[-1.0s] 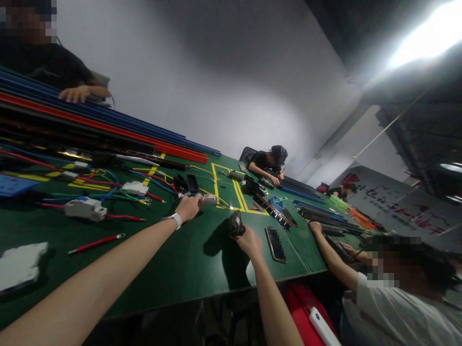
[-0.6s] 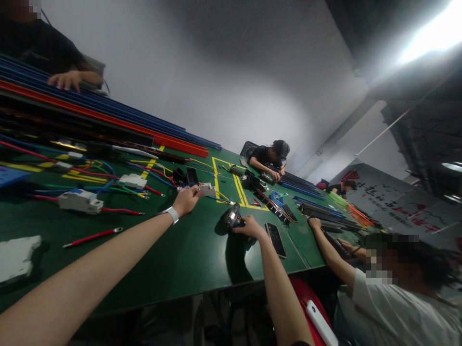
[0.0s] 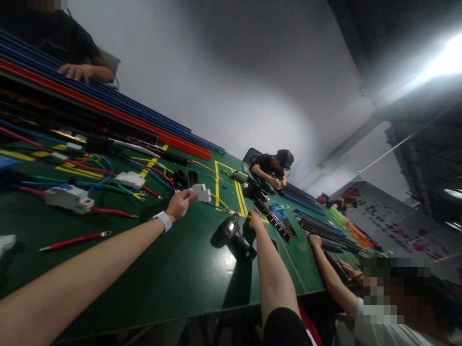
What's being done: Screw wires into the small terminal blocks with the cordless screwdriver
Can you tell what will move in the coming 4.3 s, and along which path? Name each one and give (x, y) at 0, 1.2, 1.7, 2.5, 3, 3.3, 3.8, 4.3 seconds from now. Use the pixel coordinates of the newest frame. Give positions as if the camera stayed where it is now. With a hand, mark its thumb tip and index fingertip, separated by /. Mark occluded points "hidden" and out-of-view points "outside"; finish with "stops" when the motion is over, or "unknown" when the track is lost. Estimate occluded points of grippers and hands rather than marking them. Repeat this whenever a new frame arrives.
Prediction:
short red wire: (250, 214) (213, 193) (213, 196) (212, 199) (214, 202) stops
right hand: (249, 218)/(250, 212) (214, 195)/(212, 193) (213, 198)/(212, 196) (213, 202)/(211, 199) (214, 205)/(212, 203) (214, 204)/(212, 204) (218, 201)/(216, 200) (214, 205)/(212, 203)

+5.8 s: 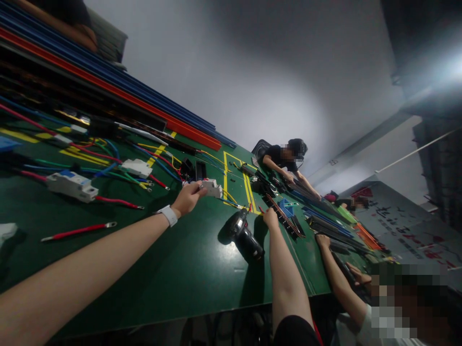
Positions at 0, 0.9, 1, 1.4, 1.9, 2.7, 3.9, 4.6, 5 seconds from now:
black cordless screwdriver: (242, 235) (242, 235) (242, 235) (242, 235) (241, 236) (264, 245) (243, 266) (238, 268) (239, 272)
small white terminal block: (210, 188) (210, 189) (210, 189) (212, 193) (215, 194) (215, 201) (214, 207) stops
short red wire: (261, 210) (225, 196) (225, 196) (226, 197) (230, 212) stops
left hand: (206, 189)/(208, 189) (206, 190)/(207, 189) (206, 190)/(207, 190) (210, 195)/(207, 195) (210, 196)/(207, 195) (206, 202)/(208, 200) stops
right hand: (264, 208)/(266, 207) (229, 199)/(225, 196) (228, 199)/(224, 197) (227, 200)/(224, 202) (242, 242)/(253, 220) (250, 237)/(251, 232) (228, 253)/(228, 250) (226, 253)/(222, 257) (226, 254)/(222, 259)

